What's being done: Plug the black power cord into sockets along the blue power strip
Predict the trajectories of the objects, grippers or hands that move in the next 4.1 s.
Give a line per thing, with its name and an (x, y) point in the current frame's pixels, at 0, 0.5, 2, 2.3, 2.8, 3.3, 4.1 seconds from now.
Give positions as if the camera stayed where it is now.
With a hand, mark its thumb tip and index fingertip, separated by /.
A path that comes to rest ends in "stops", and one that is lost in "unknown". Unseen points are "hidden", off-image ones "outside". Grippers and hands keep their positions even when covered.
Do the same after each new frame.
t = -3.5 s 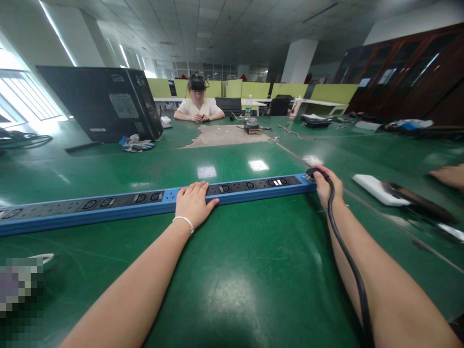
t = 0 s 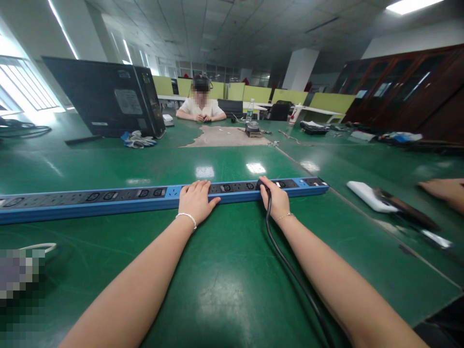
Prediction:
black power cord: (277, 249) (265, 247) (222, 248) (222, 249) (221, 246) (173, 256) (169, 258)
right hand: (262, 187)/(258, 178) (235, 181)/(232, 175) (220, 192)/(216, 179) (221, 193)/(216, 182) (222, 200)/(218, 181) (222, 202)/(214, 185) (221, 202)/(214, 185)

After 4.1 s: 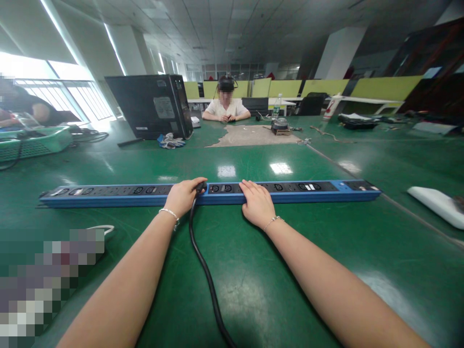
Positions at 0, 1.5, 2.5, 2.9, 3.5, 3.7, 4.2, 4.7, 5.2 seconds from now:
black power cord: (197, 251) (159, 255) (161, 268) (168, 273) (165, 265) (180, 264) (195, 263) stops
left hand: (200, 189)/(206, 181) (154, 178)/(145, 174) (165, 189)/(161, 182) (166, 191)/(162, 184) (149, 179)/(140, 173) (185, 184)/(181, 175) (200, 188)/(199, 179) (203, 191)/(203, 183) (202, 192)/(202, 183)
right hand: (247, 202)/(240, 185) (246, 201)/(239, 184) (247, 201)/(239, 185) (247, 202)/(239, 185) (247, 202)/(239, 185) (247, 201)/(239, 185) (246, 201)/(239, 185) (246, 202)/(239, 185) (254, 199)/(251, 182)

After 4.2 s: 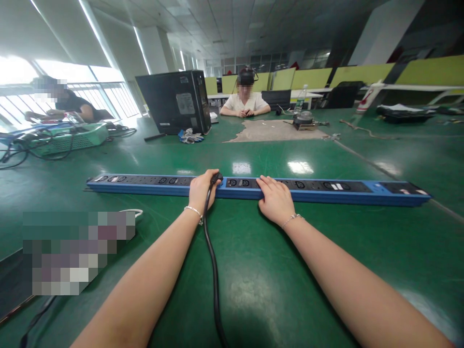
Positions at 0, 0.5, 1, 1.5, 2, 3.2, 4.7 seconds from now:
black power cord: (212, 251) (210, 252) (209, 250) (234, 245) (252, 249) (254, 250) (300, 248)
left hand: (218, 181)/(218, 172) (221, 185)/(221, 177) (220, 185)/(220, 177) (251, 179)/(250, 170) (261, 180)/(259, 173) (253, 183)/(257, 180) (259, 195)/(249, 178)
right hand: (264, 197)/(257, 181) (264, 198)/(257, 180) (272, 196)/(270, 178) (271, 193)/(269, 178) (270, 192)/(268, 178) (262, 197)/(257, 171) (295, 160)/(294, 150)

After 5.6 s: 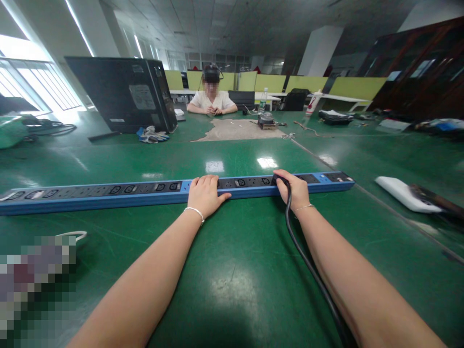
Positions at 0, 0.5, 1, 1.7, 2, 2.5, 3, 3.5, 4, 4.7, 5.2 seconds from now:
black power cord: (299, 248) (298, 248) (343, 252) (348, 251) (349, 251) (341, 254) (364, 253) (353, 254) (349, 253) (348, 252) (345, 252)
right hand: (279, 180)/(273, 172) (279, 180)/(275, 171) (318, 175)/(316, 168) (317, 174)/(314, 168) (317, 174)/(313, 168) (312, 180)/(309, 172) (342, 172)/(348, 167) (325, 177)/(323, 170) (325, 180)/(324, 172) (319, 175)/(317, 169) (317, 177)/(316, 170)

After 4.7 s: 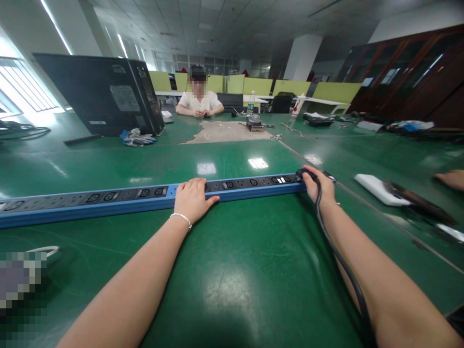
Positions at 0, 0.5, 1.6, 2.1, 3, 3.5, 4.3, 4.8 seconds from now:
black power cord: (334, 247) (331, 248) (301, 246) (286, 247) (270, 248) (248, 248) (231, 250) (224, 251)
right hand: (304, 175)/(303, 168) (303, 176)/(301, 170) (273, 176)/(271, 170) (267, 181)/(265, 173) (244, 181)/(243, 172) (219, 181)/(217, 173) (218, 182)/(219, 174) (218, 190)/(214, 178)

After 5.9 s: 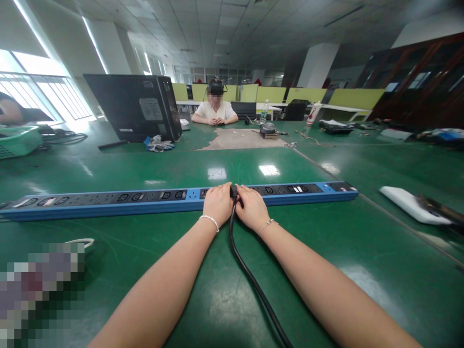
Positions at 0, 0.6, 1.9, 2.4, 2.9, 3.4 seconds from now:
black power cord: (237, 254) (228, 252) (191, 257) (189, 259) (194, 262) (173, 263)
left hand: (233, 196)/(231, 184) (216, 180)/(214, 171) (195, 194)/(195, 188) (195, 196)/(194, 188) (197, 196)/(194, 187) (154, 183)/(151, 177)

